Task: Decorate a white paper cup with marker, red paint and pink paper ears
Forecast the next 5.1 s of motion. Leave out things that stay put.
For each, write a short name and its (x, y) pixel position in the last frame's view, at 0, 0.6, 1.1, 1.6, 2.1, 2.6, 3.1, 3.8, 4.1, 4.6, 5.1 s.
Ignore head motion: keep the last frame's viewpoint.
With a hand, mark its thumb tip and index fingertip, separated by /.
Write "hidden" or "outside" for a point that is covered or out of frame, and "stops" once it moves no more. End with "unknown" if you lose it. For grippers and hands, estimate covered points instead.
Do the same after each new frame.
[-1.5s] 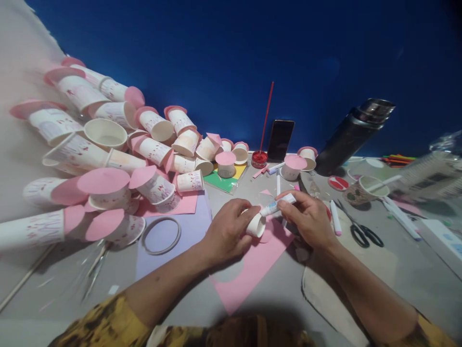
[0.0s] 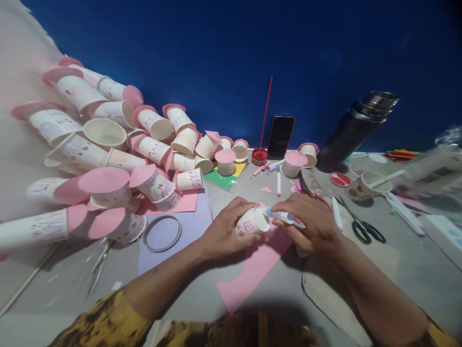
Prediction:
decorated white paper cup: (252, 223) (253, 219) (244, 208) (238, 203) (238, 204) (238, 203) (239, 204) (254, 226) stops
white and blue glue tube: (284, 217) (278, 203) (293, 206) (285, 192) (290, 183) stops
shallow pink paper cone: (265, 229) (265, 229) (265, 229) (265, 229) (265, 229) (265, 229) (265, 222) (257, 222) (257, 220) (258, 215) (257, 219)
left hand: (260, 238)/(264, 210) (253, 227)/(260, 205) (250, 217)/(248, 197) (246, 213)/(239, 191) (245, 211)/(239, 187) (244, 213)/(238, 188) (244, 213)/(239, 189) (263, 235)/(252, 189) (259, 239)/(254, 193) (258, 232)/(253, 194) (253, 228)/(258, 199)
right hand: (275, 219)/(273, 215) (279, 201)/(278, 203) (288, 201)/(292, 204) (281, 193)/(279, 188) (291, 182)/(288, 180) (275, 206)/(275, 189) (262, 231)/(261, 213) (259, 229)/(254, 203) (261, 226)/(255, 203) (261, 220)/(257, 202) (262, 221)/(257, 207)

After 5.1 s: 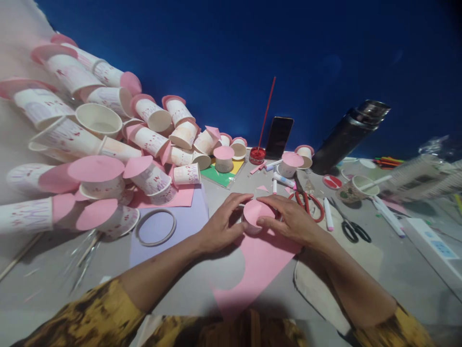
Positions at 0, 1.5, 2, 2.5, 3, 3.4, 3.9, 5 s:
decorated white paper cup: (252, 225) (256, 226) (257, 210) (259, 216) (263, 210) (259, 212) (244, 226) (252, 213)
shallow pink paper cone: (258, 213) (257, 212) (244, 192) (242, 196) (231, 194) (221, 188) (222, 188) (217, 188)
left hand: (250, 224)/(256, 196) (256, 229)/(252, 191) (250, 210)/(239, 183) (243, 195)/(246, 199) (233, 203)/(233, 198) (225, 198)/(225, 184) (224, 197)/(225, 186) (219, 185)/(222, 182)
right hand: (258, 218)/(253, 204) (267, 240)/(259, 200) (257, 227)/(251, 195) (266, 214)/(257, 211) (274, 207)/(261, 205) (258, 215)/(253, 211) (254, 223)/(247, 222) (285, 180)/(286, 180)

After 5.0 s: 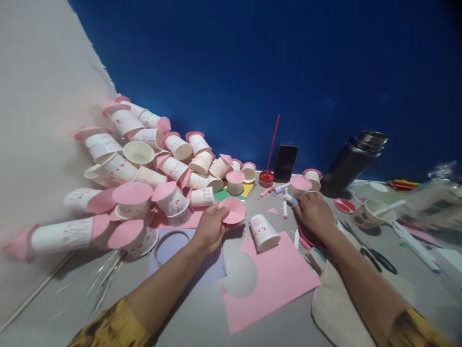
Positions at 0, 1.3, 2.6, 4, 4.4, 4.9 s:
white and blue glue tube: (292, 200) (271, 224) (268, 226) (270, 227) (274, 224) (273, 223)
shallow pink paper cone: (232, 211) (251, 217) (255, 222) hidden (261, 220) (260, 226)
left hand: (233, 208)/(235, 205) (246, 218)/(256, 207) (253, 234)/(256, 205) unknown
right hand: (296, 203)/(297, 203) (269, 227)/(269, 226) (266, 230)/(268, 228) (266, 232)/(266, 229) (269, 229)/(269, 231) (270, 230)/(271, 226)

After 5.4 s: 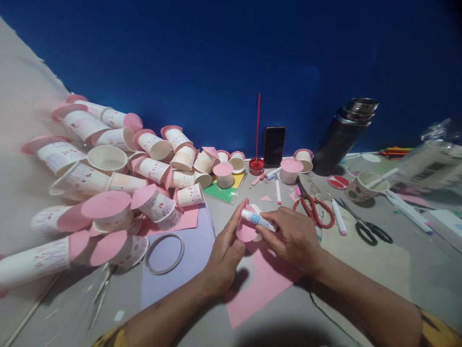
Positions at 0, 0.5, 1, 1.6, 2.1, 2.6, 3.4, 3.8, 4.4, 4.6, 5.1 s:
decorated white paper cup: (257, 229) (257, 229) (257, 229) (257, 229) (257, 229) (258, 223) (254, 231) (254, 232) (255, 234) (256, 234) (261, 219)
white and blue glue tube: (258, 220) (252, 221) (260, 218) (260, 218) (257, 221) (275, 215) (278, 230) (276, 230) (276, 228) (276, 226) (288, 201)
shallow pink paper cone: (246, 226) (245, 223) (248, 217) (245, 218) (228, 212) (222, 210) (236, 222) (238, 224) (239, 227) (239, 227) (243, 216)
left hand: (241, 238)/(245, 202) (224, 213)/(246, 201) (235, 249)/(238, 200) (247, 220)/(246, 205) (234, 210)/(237, 200) (220, 199)/(228, 198) (222, 202)/(247, 206) (226, 203)/(250, 207) (229, 204)/(254, 210) (229, 204)/(254, 210) (218, 199)/(240, 196)
right hand: (259, 224)/(260, 220) (257, 226)/(257, 224) (259, 222)/(261, 219) (258, 223)/(258, 221) (260, 227)/(253, 220) (273, 225)/(274, 219) (273, 222)/(269, 224) (271, 225)/(269, 226) (271, 225)/(268, 226) (271, 225)/(269, 225) (277, 214)/(279, 214)

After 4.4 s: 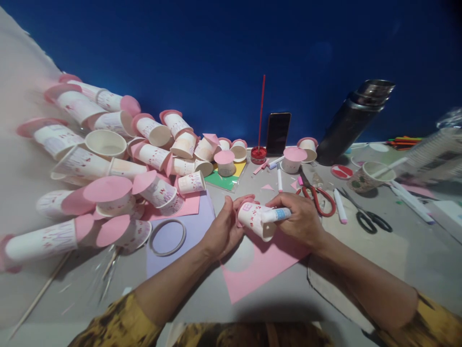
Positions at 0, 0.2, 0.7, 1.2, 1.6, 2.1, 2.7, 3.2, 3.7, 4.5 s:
decorated white paper cup: (256, 220) (256, 220) (262, 206) (263, 209) (262, 209) (259, 214) (254, 203) stops
white and blue glue tube: (276, 215) (276, 213) (289, 189) (281, 198) (278, 200) (276, 202) (276, 222) (278, 218) (276, 224) (280, 222)
shallow pink paper cone: (240, 213) (240, 213) (244, 203) (245, 207) (245, 208) (244, 209) (246, 214) (244, 209) (242, 210) (240, 207)
left hand: (230, 190)/(255, 197) (229, 191)/(254, 197) (219, 186)/(241, 184) (231, 190)/(259, 196) (233, 191)/(260, 194) (241, 197)/(254, 196) (238, 195)/(258, 197) (228, 190)/(259, 194) (225, 188)/(254, 192) (220, 187)/(250, 187)
right hand: (271, 212)/(268, 212) (271, 212)/(270, 212) (278, 201)/(279, 202) (273, 201)/(281, 207) (273, 205)/(280, 208) (268, 206)/(272, 208) (265, 213)/(258, 211) (264, 211)/(263, 215) (261, 215)/(261, 218) (263, 212)/(264, 216)

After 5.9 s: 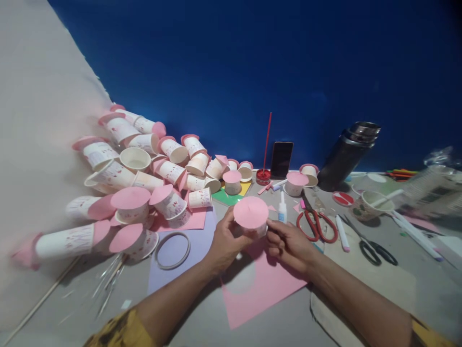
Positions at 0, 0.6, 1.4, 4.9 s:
decorated white paper cup: (250, 228) (237, 215) (241, 212) (183, 123)
white and blue glue tube: (282, 209) (284, 204) (283, 200) (347, 184)
shallow pink paper cone: (250, 212) (244, 207) (243, 202) (185, 110)
left hand: (258, 230)/(248, 209) (244, 220)/(232, 198) (240, 220)/(234, 197) (233, 220)/(229, 251)
right hand: (266, 218)/(274, 232) (287, 201)/(278, 213) (284, 200)/(275, 210) (334, 183)/(332, 191)

